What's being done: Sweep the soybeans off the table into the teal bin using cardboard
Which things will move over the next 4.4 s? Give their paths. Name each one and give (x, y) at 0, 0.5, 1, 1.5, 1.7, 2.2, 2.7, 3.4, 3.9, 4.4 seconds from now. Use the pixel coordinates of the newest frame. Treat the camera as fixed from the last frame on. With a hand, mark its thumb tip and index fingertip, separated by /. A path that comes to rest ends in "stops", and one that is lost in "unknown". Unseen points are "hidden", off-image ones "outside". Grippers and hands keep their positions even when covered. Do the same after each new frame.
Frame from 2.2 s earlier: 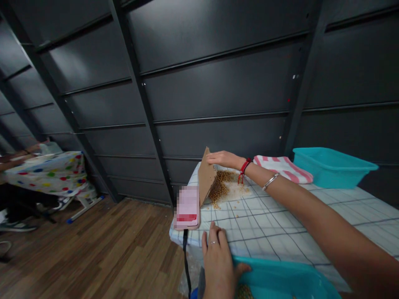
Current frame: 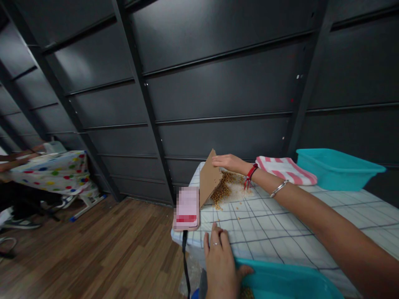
brown cardboard piece: (209, 178) (227, 176) (215, 163) (228, 168) (236, 167) (240, 177) (257, 192) (258, 200) stops
pile of yellow soybeans: (226, 187) (216, 189) (226, 187) (227, 188) (223, 187) (225, 184) (231, 186) stops
left hand: (248, 271)/(227, 234) (245, 270)/(227, 234) (248, 271)/(228, 234) (246, 270)/(227, 234) (246, 269)/(228, 234) (243, 268)/(228, 234) (243, 263)/(230, 234) (245, 267)/(229, 233) (244, 264)/(230, 233) (244, 263)/(231, 234)
right hand: (218, 166)/(213, 169) (233, 161)/(229, 166) (222, 157)/(220, 159) (237, 157)/(233, 161) (246, 155)/(239, 158) (253, 171)/(250, 173) (279, 188)/(271, 191) (282, 196)/(271, 197) (285, 197)/(272, 197) (285, 196)/(272, 197)

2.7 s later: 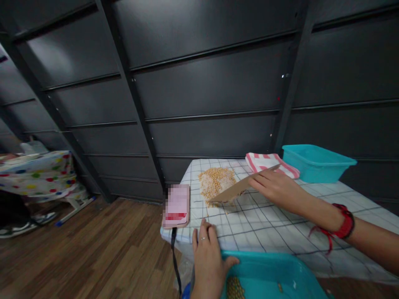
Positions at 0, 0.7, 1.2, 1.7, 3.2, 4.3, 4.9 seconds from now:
brown cardboard piece: (241, 186) (241, 194) (242, 194) (242, 192) (261, 194) (265, 210) (270, 218)
right hand: (260, 181)/(253, 185) (262, 189)/(253, 191) (265, 190)/(254, 191) (265, 189)/(254, 191) (291, 190)/(277, 193) (297, 201)/(278, 205) (299, 214)/(279, 219)

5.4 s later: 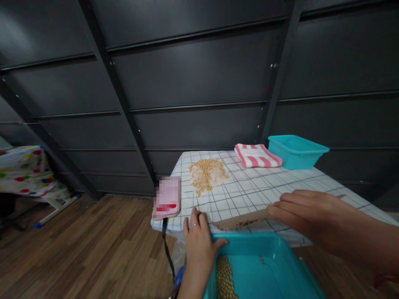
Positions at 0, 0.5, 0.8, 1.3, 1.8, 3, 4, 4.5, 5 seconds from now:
brown cardboard piece: (259, 217) (267, 215) (246, 191) (232, 194) (233, 187) (228, 186) (226, 188) (244, 196) (240, 179)
right hand: (293, 210)/(280, 226) (305, 205)/(283, 212) (273, 180)/(256, 184) (250, 182)/(240, 187) (250, 181)/(239, 183) (239, 181)/(233, 183) (242, 180)/(234, 182) (269, 176)/(255, 185) (266, 170)/(252, 174)

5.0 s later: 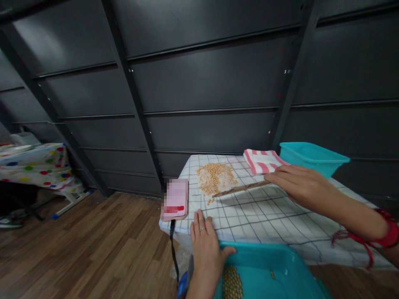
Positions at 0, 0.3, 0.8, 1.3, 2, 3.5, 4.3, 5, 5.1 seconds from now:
brown cardboard piece: (252, 186) (238, 187) (244, 192) (249, 194) (257, 199) (264, 210) (265, 208) (259, 204) (259, 201)
right hand: (281, 178)/(266, 181) (253, 180)/(245, 182) (259, 186)/(249, 188) (267, 189)/(257, 190) (279, 194)/(264, 197) (303, 205)/(278, 211) (304, 200)/(280, 207) (290, 196)/(271, 200) (291, 194)/(272, 197)

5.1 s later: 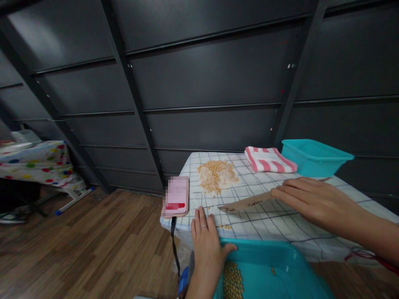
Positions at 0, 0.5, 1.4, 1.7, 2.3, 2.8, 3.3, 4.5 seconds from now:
brown cardboard piece: (262, 199) (252, 195) (272, 216) (269, 201) (243, 192) (242, 193) (253, 198) (253, 204)
right hand: (296, 192)/(276, 195) (274, 188)/(261, 189) (316, 200)/(292, 207) (310, 185)/(287, 191) (259, 186)/(250, 188) (259, 188)/(250, 190) (278, 192)/(262, 195) (282, 190)/(266, 195)

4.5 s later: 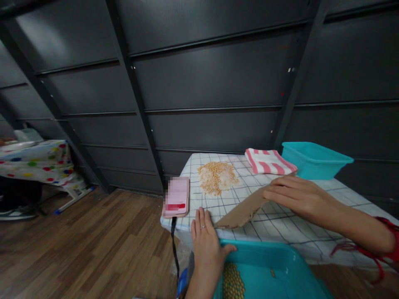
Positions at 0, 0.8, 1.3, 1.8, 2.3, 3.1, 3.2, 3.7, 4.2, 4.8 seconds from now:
brown cardboard piece: (252, 205) (241, 191) (245, 198) (248, 178) (239, 182) (247, 185) (247, 187) (255, 190) (259, 193) (261, 193)
right hand: (281, 191)/(265, 196) (258, 185)/(249, 186) (261, 199)/(250, 198) (268, 174)/(255, 175) (256, 178)/(248, 178) (267, 185)/(256, 185) (267, 185)/(256, 186) (279, 187)/(266, 188) (284, 189)/(269, 189) (286, 191)/(270, 192)

